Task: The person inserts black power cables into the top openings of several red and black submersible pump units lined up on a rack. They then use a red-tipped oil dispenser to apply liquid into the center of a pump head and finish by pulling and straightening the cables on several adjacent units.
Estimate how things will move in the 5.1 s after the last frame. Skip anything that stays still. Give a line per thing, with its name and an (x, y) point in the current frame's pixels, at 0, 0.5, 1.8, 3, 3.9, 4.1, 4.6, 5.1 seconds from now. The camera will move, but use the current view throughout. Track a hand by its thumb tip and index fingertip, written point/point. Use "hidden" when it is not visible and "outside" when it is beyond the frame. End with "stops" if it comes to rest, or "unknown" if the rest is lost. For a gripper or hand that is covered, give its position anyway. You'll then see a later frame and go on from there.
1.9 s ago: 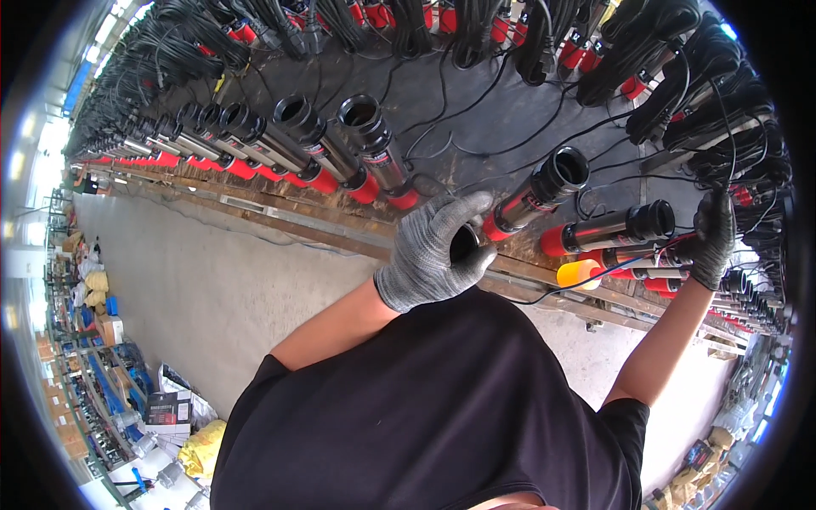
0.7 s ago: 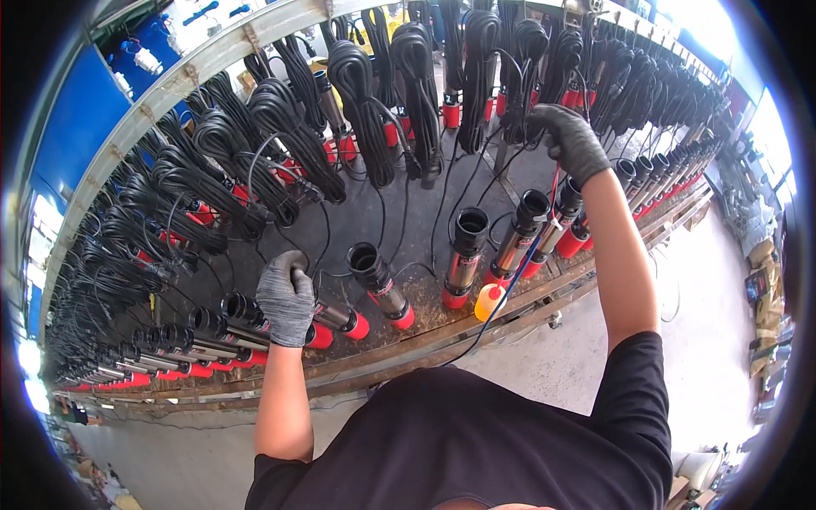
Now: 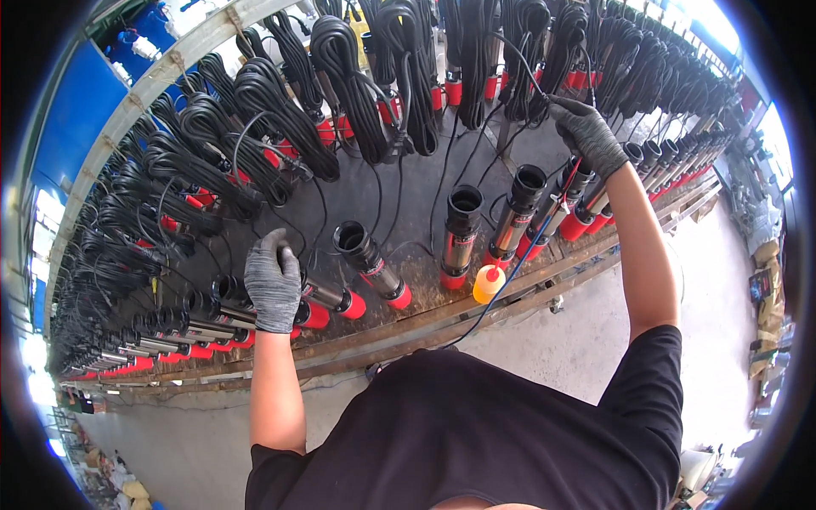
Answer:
steel pump with red base: (372, 264) (379, 272) (394, 298) (388, 302) (393, 299) (392, 296) (409, 315) (408, 312)
test socket with red and blue wires: (570, 131) (561, 143) (567, 147) (567, 153) (576, 139) (567, 133) (572, 135) (578, 136)
black power cable with plug: (546, 99) (548, 109) (554, 110) hidden (565, 100) (556, 101) (558, 102) (563, 97)
left hand: (286, 250)/(281, 232) (370, 219)/(366, 204) (393, 303)/(394, 298) (378, 298)/(378, 292) (397, 309)/(394, 302) (395, 307)/(393, 300) (414, 304)/(399, 274) (417, 305)/(390, 273)
right hand: (550, 109)/(544, 103) (553, 116)/(543, 122) (562, 119)/(549, 113) (561, 112)/(548, 112) (575, 118)/(565, 107) (564, 114)/(552, 112) (567, 110)/(554, 113) (574, 108)/(559, 108)

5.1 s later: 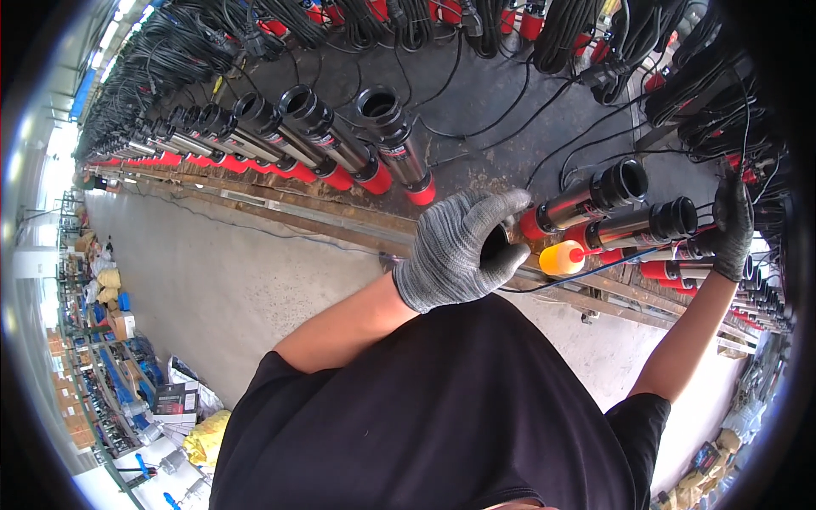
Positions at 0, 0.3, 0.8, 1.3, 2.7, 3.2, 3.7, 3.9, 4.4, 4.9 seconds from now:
steel pump with red base: (495, 242) (494, 248) (500, 240) (483, 174) (492, 172) (484, 173) (499, 180) (505, 180) (499, 158) (499, 158)
test socket with red and blue wires: (724, 207) (724, 206) (724, 223) (753, 247) hidden (738, 175) (719, 169) (720, 195) (722, 196) (726, 209)
black power cable with plug: (741, 168) (741, 168) (733, 186) hidden hidden (720, 147) stops
black power cable with plug: hidden hidden hidden hidden hidden hidden (718, 129) (727, 163) (733, 166) (744, 189)
left hand: (520, 246)/(522, 196) (520, 248)/(523, 199) (520, 235)/(523, 189) (519, 132)/(508, 98) (448, 103)/(461, 79) (445, 94)/(454, 86) (478, 101)/(480, 91) (479, 99)/(476, 83) (632, 168)/(642, 151) (631, 166)/(643, 154)
right hand: (738, 184)/(725, 168) (737, 184)/(725, 169) (739, 190)/(728, 184) (770, 227)/(763, 215) unknown

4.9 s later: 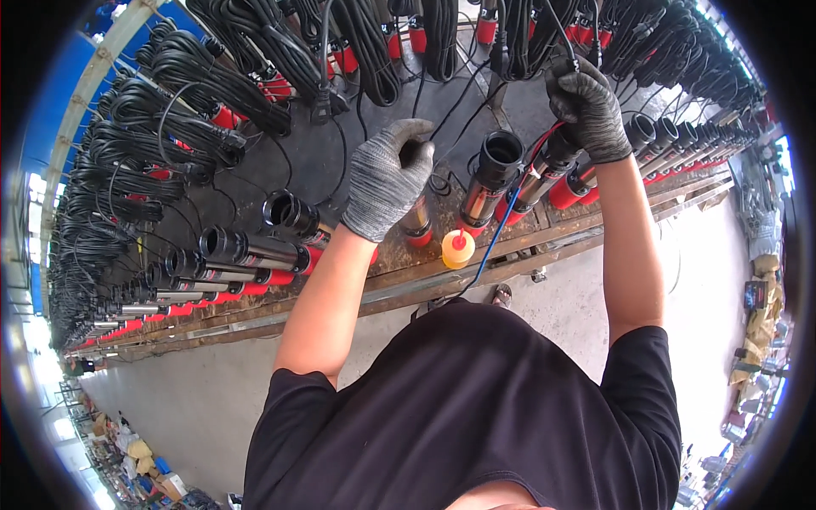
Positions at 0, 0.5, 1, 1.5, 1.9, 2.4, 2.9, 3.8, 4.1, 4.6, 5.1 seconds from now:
steel pump with red base: (414, 204) (418, 235) (403, 243) (404, 243) (405, 244) (405, 244) (407, 271) (425, 271) (424, 271) (407, 246) (403, 211)
test socket with red and blue wires: (565, 99) (553, 95) (556, 100) (558, 93) (560, 96) (559, 96) (567, 97) (573, 97) (574, 98) (560, 92) (632, 100)
black power cable with plug: (571, 64) (551, 60) (557, 59) (561, 56) (561, 56) (561, 56) (562, 56) (568, 50) (570, 50) (557, 50) (499, 54)
left hand: (424, 148)/(428, 129) (421, 240)/(424, 237) (384, 258)/(385, 255) (396, 264)/(397, 261) (405, 276)/(404, 269) (397, 269)/(397, 265) (430, 268)/(399, 224) (450, 263)/(417, 225) (449, 264)/(418, 224) (428, 235)/(398, 206) (400, 169)/(373, 143)
right hand: (565, 74)/(550, 68) (555, 76)/(534, 72) (562, 66)/(535, 65) (566, 70)/(540, 67) (566, 69)/(536, 68) (566, 68)/(536, 67) (567, 67)/(544, 70) (579, 63)/(555, 62) (578, 64)/(554, 62) (564, 59)/(545, 70) (616, 58)/(605, 71)

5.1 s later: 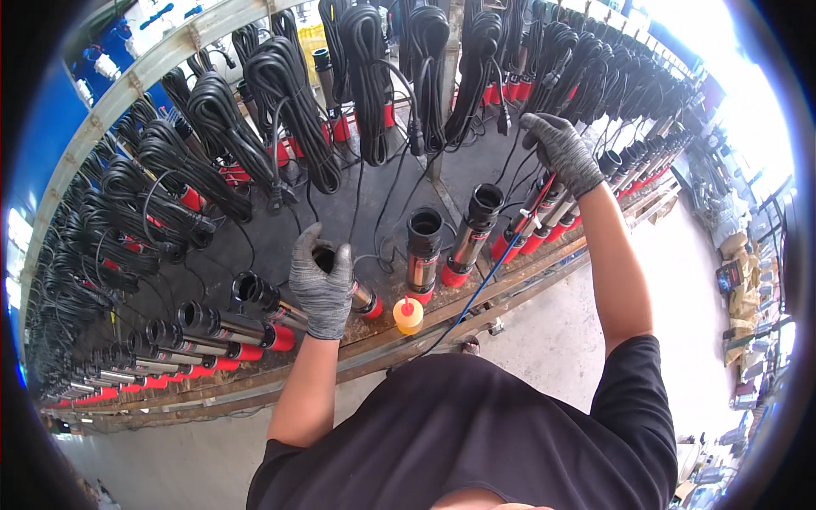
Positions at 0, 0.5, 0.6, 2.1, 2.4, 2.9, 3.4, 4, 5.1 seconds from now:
steel pump with red base: (422, 255) (422, 255) (422, 255) (465, 279) (457, 268) (456, 264) (459, 263) (461, 287) (481, 280)
black power cable with plug: (504, 121) (511, 121) (522, 126) (534, 129) (537, 126) (538, 125) (539, 126) (538, 124) (544, 119)
left hand: (345, 249)/(321, 229) (346, 239)/(335, 218) (339, 238)/(328, 218) (480, 262)/(487, 250) (478, 283)/(478, 277) (467, 281)/(468, 274) (462, 281)/(463, 274) (472, 284)/(467, 272) (495, 281)/(480, 250)
right hand: (524, 117)/(517, 131) (515, 129)/(509, 137) (530, 130)/(519, 139) (541, 135)/(522, 137) (545, 135)/(523, 139) (546, 134)/(525, 139) (549, 132)/(531, 133) stops

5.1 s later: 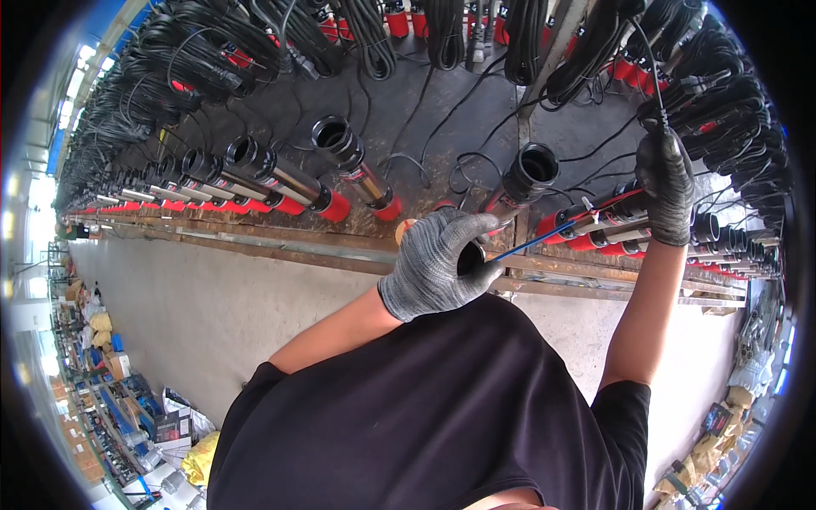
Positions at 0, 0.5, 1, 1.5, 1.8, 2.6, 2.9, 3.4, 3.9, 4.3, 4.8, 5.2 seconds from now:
steel pump with red base: (469, 255) (449, 206) (444, 182) (443, 189) (439, 168) stops
steel pump with red base: (518, 186) (518, 186) (518, 186) (518, 186) (518, 186) (526, 210) (528, 209) (534, 244) (525, 240) (528, 237) (522, 242) (529, 251)
test socket with red and blue wires: (653, 159) (648, 167) (683, 118) (711, 172) (694, 176) (687, 183) (686, 183) (682, 181) (684, 179) (681, 172) (683, 173) (686, 177)
black power cable with plug: (663, 120) (604, 105) stops
black power cable with plug: hidden hidden (682, 81) (722, 144) (700, 143) (703, 157) (702, 157) (699, 151) (702, 153) (702, 145) (704, 151) (707, 155)
left hand: (496, 263)/(494, 219) (461, 198)/(451, 165) (446, 125)/(432, 104) (451, 129)/(437, 111) (471, 137)/(468, 110) (548, 147)/(550, 132) (548, 150)/(551, 135) (545, 260)/(549, 255) (534, 245)/(535, 242) (531, 243)/(535, 240) (541, 241)/(543, 238) (547, 241)/(554, 235)
right hand: (668, 136)/(646, 124) (686, 155)/(638, 140) (691, 83)/(687, 87) (725, 141)/(716, 141) (698, 149)/(693, 140) (695, 157)/(690, 149) (696, 162)/(689, 149) (700, 156)/(688, 137) (696, 155)/(681, 147) (699, 153)/(682, 140) (700, 155)/(685, 144) (699, 158)/(688, 146)

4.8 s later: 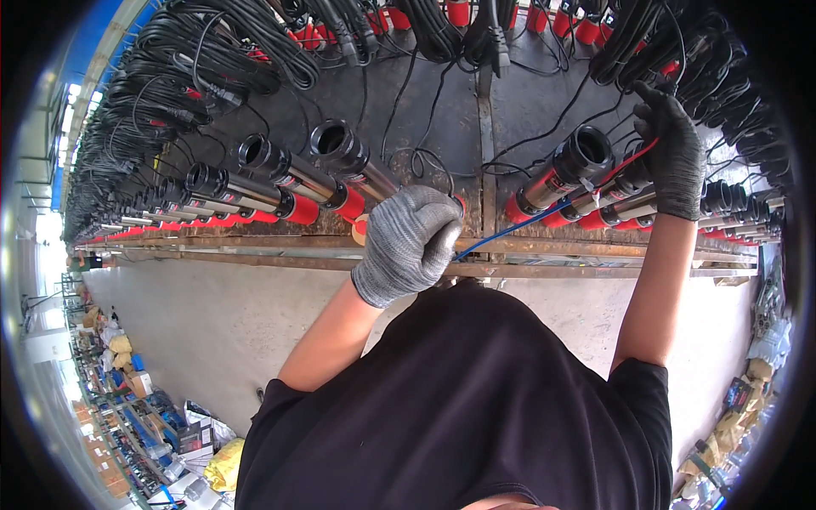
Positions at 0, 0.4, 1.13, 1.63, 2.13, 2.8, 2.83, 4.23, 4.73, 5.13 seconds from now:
steel pump with red base: (446, 223) (446, 230) (441, 197) (441, 191) (411, 209) (414, 221) (414, 221) (651, 232) (751, 281) (751, 281)
test socket with red and blue wires: (650, 122) (656, 127) (657, 136) (656, 135) (664, 139) (668, 141) (667, 141) (699, 99) (707, 135) (688, 149)
black power cable with plug: hidden hidden hidden hidden hidden hidden hidden (688, 64) (706, 98) (695, 107)
left hand: (455, 219)/(455, 216) (464, 219)/(467, 211) (437, 214)/(442, 212) (438, 213)/(443, 211) (455, 213)/(445, 165) (455, 229)/(445, 175) (455, 229)/(445, 174) (436, 128)/(426, 107) (455, 127)/(439, 97) (585, 138)/(587, 114)
right hand: (667, 98)/(647, 89) (666, 102)/(652, 91) (672, 107)/(656, 102) (669, 107)/(655, 105) (673, 107)/(659, 104) (683, 103)/(665, 99) (683, 103)/(665, 98) (692, 72)/(683, 56) (716, 101)/(697, 93) (703, 123)/(683, 104)

